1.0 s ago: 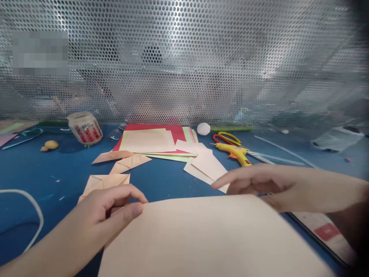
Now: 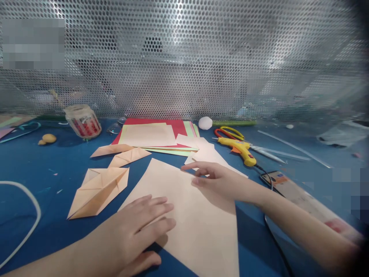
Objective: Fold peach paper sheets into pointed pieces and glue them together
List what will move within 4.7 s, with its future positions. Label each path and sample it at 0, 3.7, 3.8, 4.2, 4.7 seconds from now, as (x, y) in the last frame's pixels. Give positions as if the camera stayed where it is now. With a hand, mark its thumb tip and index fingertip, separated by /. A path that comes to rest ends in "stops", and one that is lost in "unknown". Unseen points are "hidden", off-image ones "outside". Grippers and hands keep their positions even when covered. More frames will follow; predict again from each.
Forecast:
large peach paper sheet: (187, 215) (180, 245) (179, 245) (166, 242) (163, 242)
right hand: (189, 181)/(182, 171) (199, 209)/(185, 201) (199, 207)/(186, 199) (188, 232)/(172, 223) (184, 241)/(168, 241)

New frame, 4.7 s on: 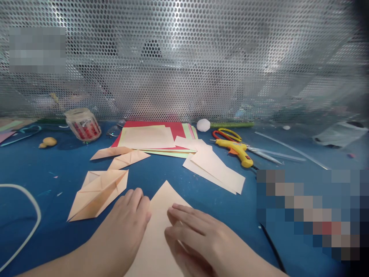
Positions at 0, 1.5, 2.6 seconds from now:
large peach paper sheet: (161, 242) (165, 244) (168, 252)
left hand: (137, 209)/(146, 216) (139, 212)/(154, 202) (154, 240)/(174, 211)
right hand: (181, 241)/(166, 242) (185, 226)/(167, 202) (183, 247)/(164, 217)

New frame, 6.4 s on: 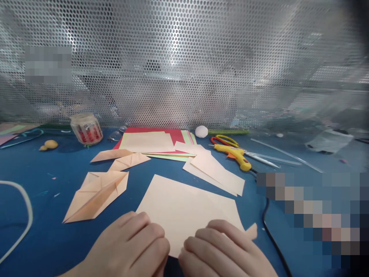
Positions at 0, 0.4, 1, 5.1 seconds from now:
large peach paper sheet: (184, 215) (179, 215) (172, 200) (205, 228)
left hand: (152, 238)/(164, 255) (160, 246)/(167, 262) (150, 222)/(158, 237) unknown

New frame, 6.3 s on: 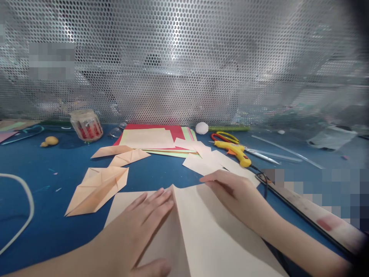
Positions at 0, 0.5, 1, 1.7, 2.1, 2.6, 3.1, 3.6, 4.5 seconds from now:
large peach paper sheet: (187, 239) (186, 240) (185, 238) (185, 235) (186, 234) (186, 226) (186, 217) (182, 215) (186, 238)
left hand: (167, 262)/(176, 200) (170, 230)/(179, 202) (163, 213)/(174, 196) (166, 220)/(178, 213) (173, 225)/(184, 201) (175, 221)/(190, 189) (170, 214)/(189, 187) (170, 213)/(183, 195) (175, 212)/(184, 202)
right hand: (210, 182)/(200, 185) (220, 188)/(212, 192) (221, 196)/(214, 207) (226, 197)/(215, 206) (227, 198)/(217, 206) (233, 193)/(222, 186) (232, 189)/(224, 196) (233, 200)/(221, 202) (238, 200)/(227, 203)

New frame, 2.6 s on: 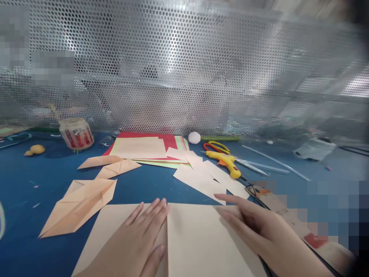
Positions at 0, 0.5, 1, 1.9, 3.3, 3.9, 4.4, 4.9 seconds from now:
large peach paper sheet: (171, 247) (172, 237) (169, 233) (171, 261) outside outside outside outside
left hand: (161, 241)/(175, 207) (156, 234)/(175, 203) (156, 232)/(171, 211) (161, 232)/(171, 219) (165, 258)/(175, 225) (164, 257)/(175, 228) (165, 244)/(174, 223) (161, 248)/(175, 233)
right hand: (221, 209)/(212, 200) (220, 205)/(213, 211) (221, 216)/(211, 217) (226, 217)/(216, 219) (225, 230)/(227, 234) (228, 233)/(229, 238) (227, 227)/(227, 231) (231, 233)/(230, 240)

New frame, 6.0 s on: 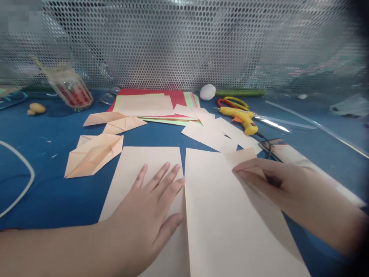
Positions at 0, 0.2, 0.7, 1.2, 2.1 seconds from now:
large peach paper sheet: (187, 209) (187, 209) (188, 208) (191, 205) (195, 200)
left hand: (179, 210)/(184, 183) (180, 209)/(182, 182) (178, 211)/(185, 190) (176, 205)/(180, 183) (201, 242)/(189, 189)
right hand: (241, 175)/(236, 178) (241, 176)/(236, 180) (249, 173)/(240, 178) unknown

